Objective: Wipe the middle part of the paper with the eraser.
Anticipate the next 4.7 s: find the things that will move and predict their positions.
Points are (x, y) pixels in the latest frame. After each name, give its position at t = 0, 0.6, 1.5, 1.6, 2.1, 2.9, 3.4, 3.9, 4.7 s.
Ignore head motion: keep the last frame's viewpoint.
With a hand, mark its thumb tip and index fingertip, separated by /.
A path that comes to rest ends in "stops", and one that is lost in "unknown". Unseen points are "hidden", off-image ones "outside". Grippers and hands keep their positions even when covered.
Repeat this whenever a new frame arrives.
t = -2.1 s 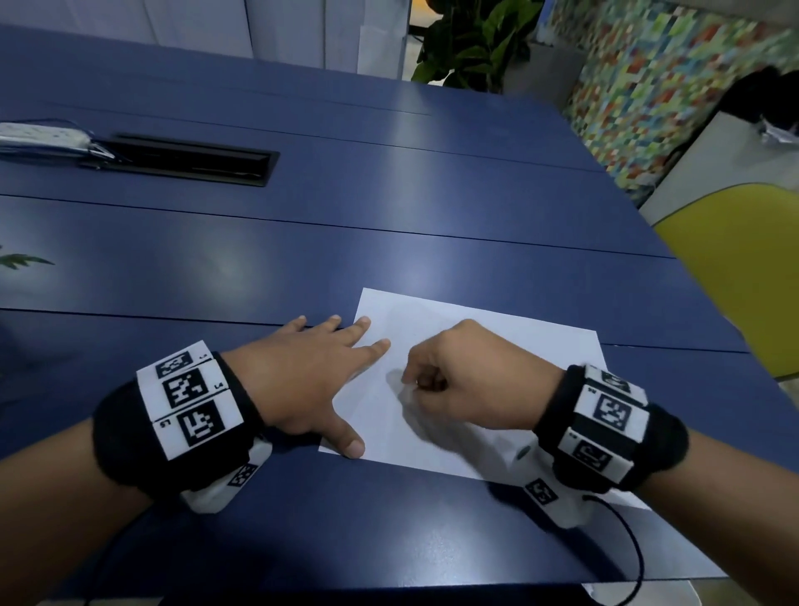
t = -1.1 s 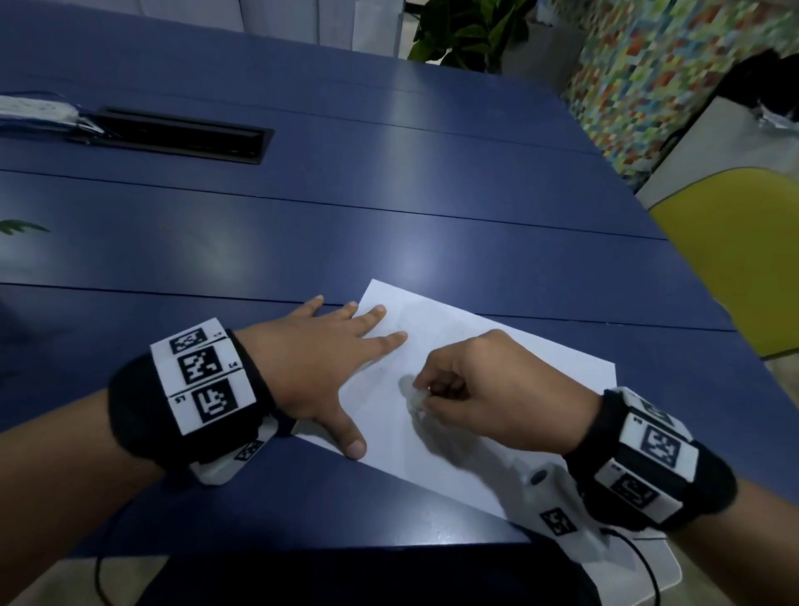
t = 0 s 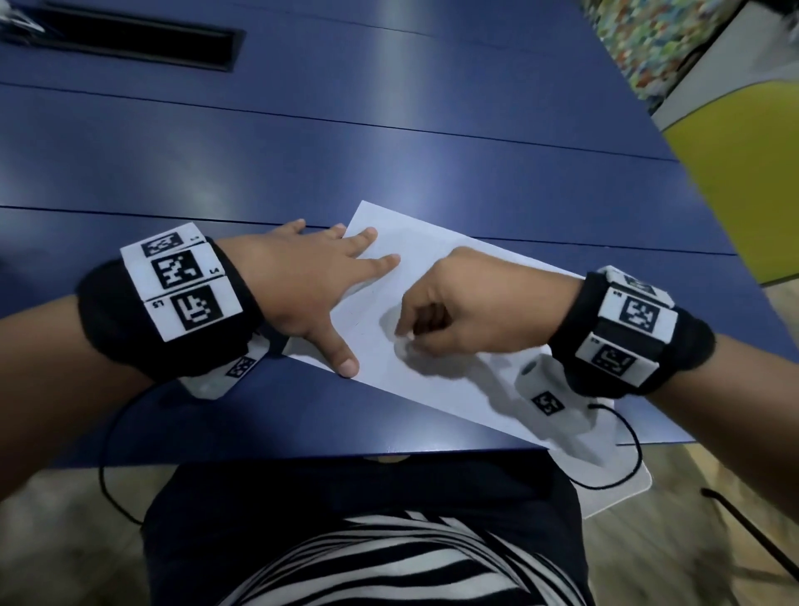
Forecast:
white sheet of paper: (467, 335) (457, 328) (456, 348) (456, 348) (456, 344) (458, 357) stops
small white eraser: (406, 341) (460, 307) (408, 317) (414, 308) (401, 395) (452, 353) (404, 321) (405, 367) (433, 280)
left hand: (358, 374)/(394, 252) (360, 375)/(387, 261) (340, 375)/(377, 248) (342, 377)/(378, 247) (338, 376)/(375, 248) (347, 378)/(377, 262) (350, 378)/(378, 255) stops
right hand: (408, 339)/(398, 332) (469, 308)/(458, 301) (414, 315)/(410, 315) (426, 305)/(413, 304) (402, 399)/(396, 388) (455, 352)/(459, 352) (412, 317)/(405, 317) (408, 364)/(410, 360) (440, 282)/(434, 272)

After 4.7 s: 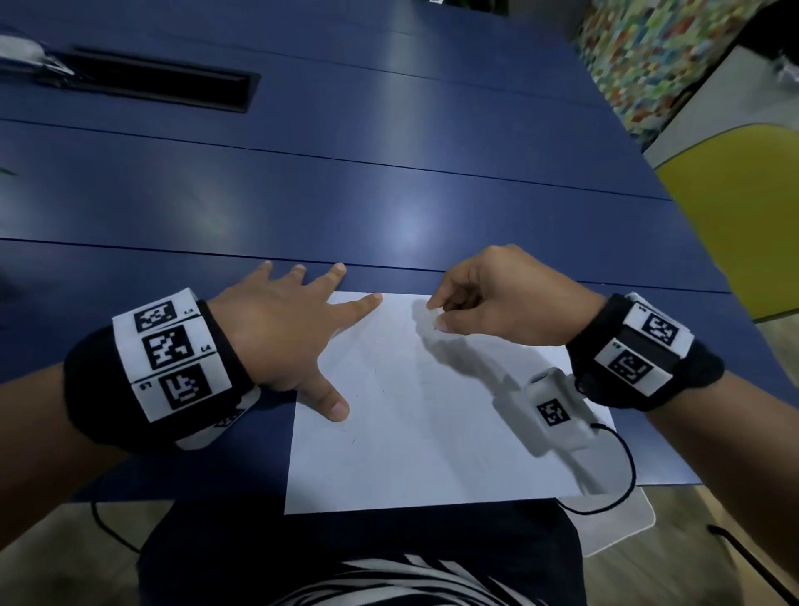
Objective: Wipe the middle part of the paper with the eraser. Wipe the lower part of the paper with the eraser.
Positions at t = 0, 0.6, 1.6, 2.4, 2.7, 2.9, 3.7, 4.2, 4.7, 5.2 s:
white sheet of paper: (452, 392) (452, 392) (452, 392) (452, 392) (480, 357) (471, 370) (474, 361) stops
small white eraser: (434, 317) (417, 308) (412, 338) (517, 371) (506, 386) (484, 401) (415, 292) (408, 317) (426, 300) (417, 318)
left hand: (349, 417)/(380, 291) (348, 416)/(379, 290) (346, 419)/(380, 292) (392, 518)/(367, 438) (391, 394)/(393, 321) (403, 372)/(403, 296) (398, 376)/(387, 266) stops
right hand: (441, 319)/(435, 310) (428, 312)/(417, 303) (412, 339)/(412, 334) (523, 374)/(514, 365) (514, 384)/(508, 382) (493, 399)/(494, 407) (424, 292)/(412, 284) (420, 313)/(409, 309) (436, 298)/(423, 291) (426, 318)/(412, 310)

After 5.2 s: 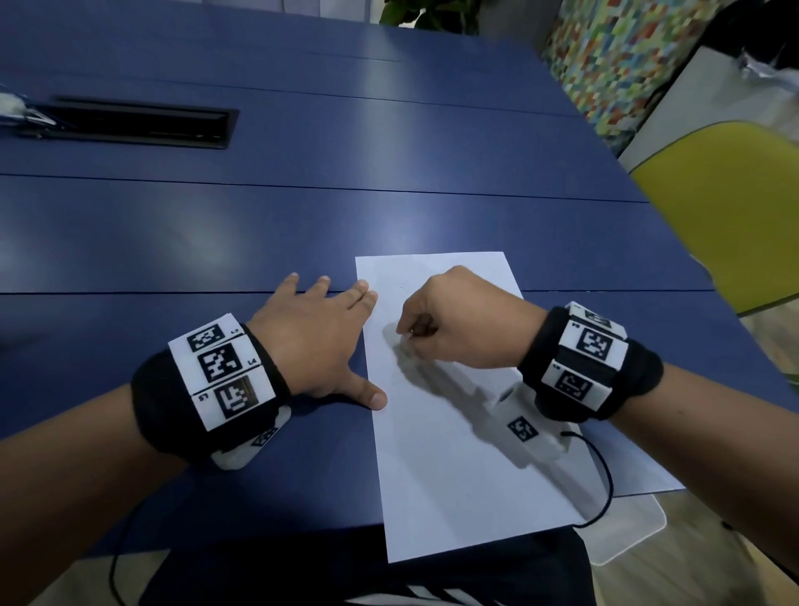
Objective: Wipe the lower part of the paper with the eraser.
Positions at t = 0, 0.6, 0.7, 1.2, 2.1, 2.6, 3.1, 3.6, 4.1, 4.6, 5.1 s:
small white eraser: (404, 341) (395, 342) (412, 321) (415, 334) (420, 335) (430, 322) (426, 320) (455, 331) (411, 337) (428, 331) (418, 349)
left hand: (391, 401)/(373, 287) (391, 400)/(374, 287) (389, 400)/(373, 288) (390, 400)/(379, 289) (390, 399)/(381, 288) (391, 401)/(388, 292) (392, 402)/(387, 291) (398, 410)/(387, 310) (385, 398)/(374, 301) (385, 398)/(383, 303) (386, 400)/(385, 302)
right hand: (413, 341)/(399, 333) (406, 340)/(393, 333) (422, 318)/(410, 315) (423, 330)/(410, 325) (427, 329)/(412, 327) (439, 317)/(422, 313) (436, 320)/(421, 315) (462, 327)/(448, 323) (420, 335)/(407, 331) (434, 325)/(424, 323) (424, 343)/(417, 345)

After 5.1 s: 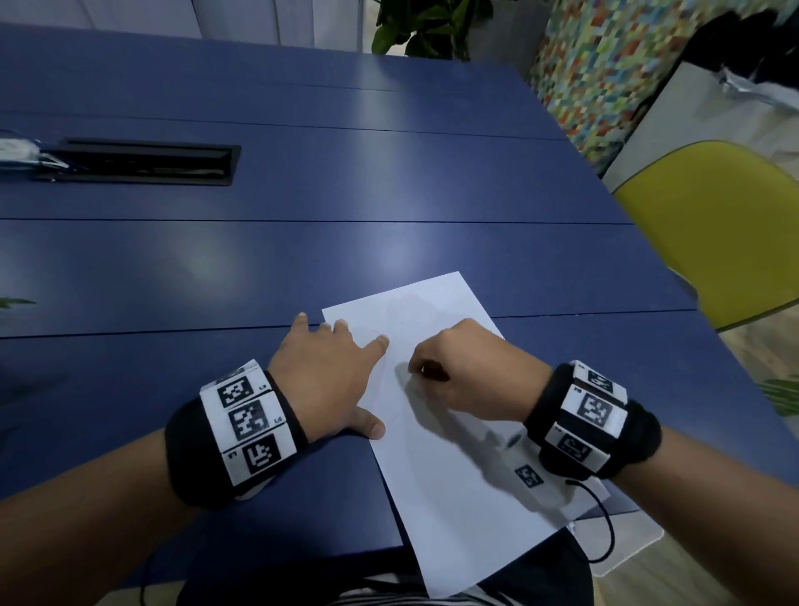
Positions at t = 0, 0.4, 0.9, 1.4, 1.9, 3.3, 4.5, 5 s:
white sheet of paper: (446, 407) (446, 407) (446, 407) (446, 407) (446, 407) (446, 407) (423, 423) (428, 418)
small white eraser: (416, 379) (420, 373) (423, 352) (420, 367) (423, 374) (442, 353) (471, 381) (432, 387)
left hand: (387, 428)/(384, 332) (386, 429)/(383, 333) (386, 426)/(383, 330) (386, 426)/(383, 332) (388, 426)/(386, 330) (388, 425)/(386, 329) (382, 420)/(396, 322) (386, 434)/(396, 326)
right hand: (421, 374)/(415, 375) (427, 368)/(417, 369) (428, 350)/(421, 351) (428, 360)/(420, 359) (433, 365)/(420, 364) (450, 349)/(438, 343) (475, 375)/(465, 373) (438, 381)/(431, 381)

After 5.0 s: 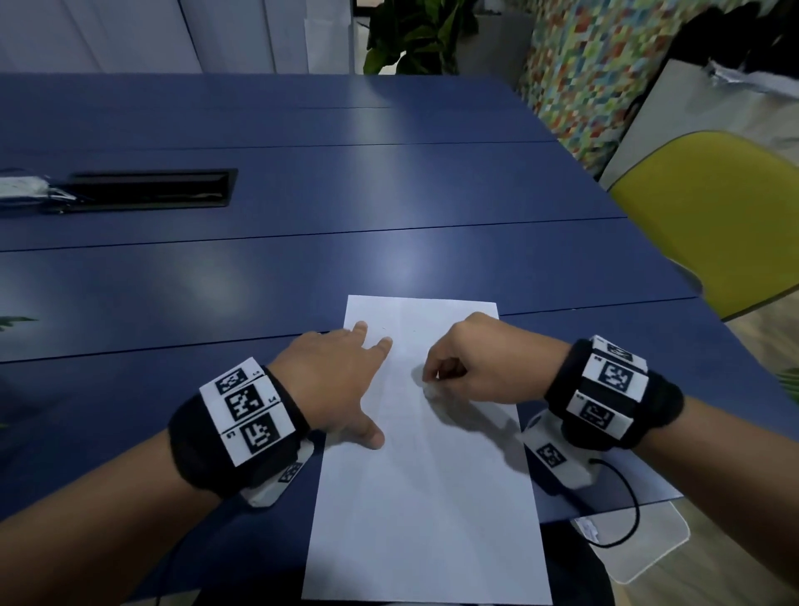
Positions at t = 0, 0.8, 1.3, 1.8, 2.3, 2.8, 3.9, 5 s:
small white eraser: (429, 389) (435, 363) (435, 381) (446, 365) (451, 367) (449, 383) (443, 367) (471, 373)
left hand: (386, 438)/(392, 331) (388, 437)/(392, 329) (388, 438)/(399, 330) (389, 439)/(397, 343) (395, 433)/(412, 338) (396, 432)/(413, 340) (395, 434)/(413, 342) (395, 436)/(423, 339)
right hand: (435, 382)/(429, 383) (445, 356)/(431, 357) (440, 375)/(433, 379) (453, 361)/(443, 359) (461, 361)/(447, 361) (455, 377)/(446, 379) (453, 363)/(443, 367) (477, 369)/(467, 369)

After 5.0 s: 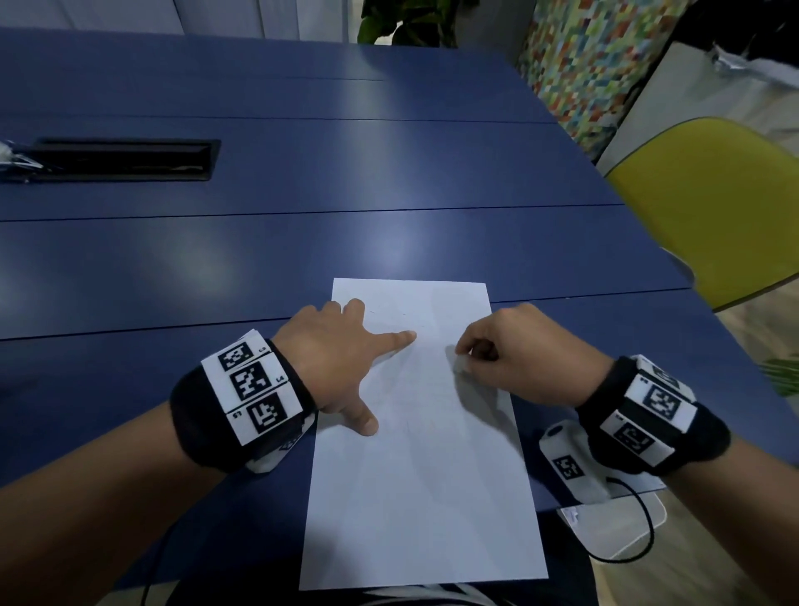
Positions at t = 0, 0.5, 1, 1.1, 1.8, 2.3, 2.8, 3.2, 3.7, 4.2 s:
white sheet of paper: (416, 406) (416, 406) (416, 406) (416, 406) (416, 406) (416, 406) (416, 406) (416, 406) (434, 389) (433, 383)
small white eraser: (461, 361) (452, 372) (465, 351) (464, 357) (468, 371) (487, 351) (481, 379) (497, 363) (488, 409) (474, 422)
left hand: (381, 424)/(412, 325) (381, 425)/(413, 325) (381, 424)/(411, 325) (381, 424)/(411, 325) (383, 425)/(413, 325) (384, 427)/(413, 324) (384, 424)/(414, 323) (386, 425)/(413, 322) (394, 394)/(382, 318) (349, 400)/(337, 381)
right hand: (467, 358)/(457, 357) (461, 366)/(450, 365) (474, 351)/(463, 349) (472, 354)/(462, 354) (470, 364)/(466, 364) (494, 348)/(484, 348) (487, 375)/(480, 372) (501, 359)/(494, 357) (495, 410)/(482, 400) (479, 414)/(469, 412)

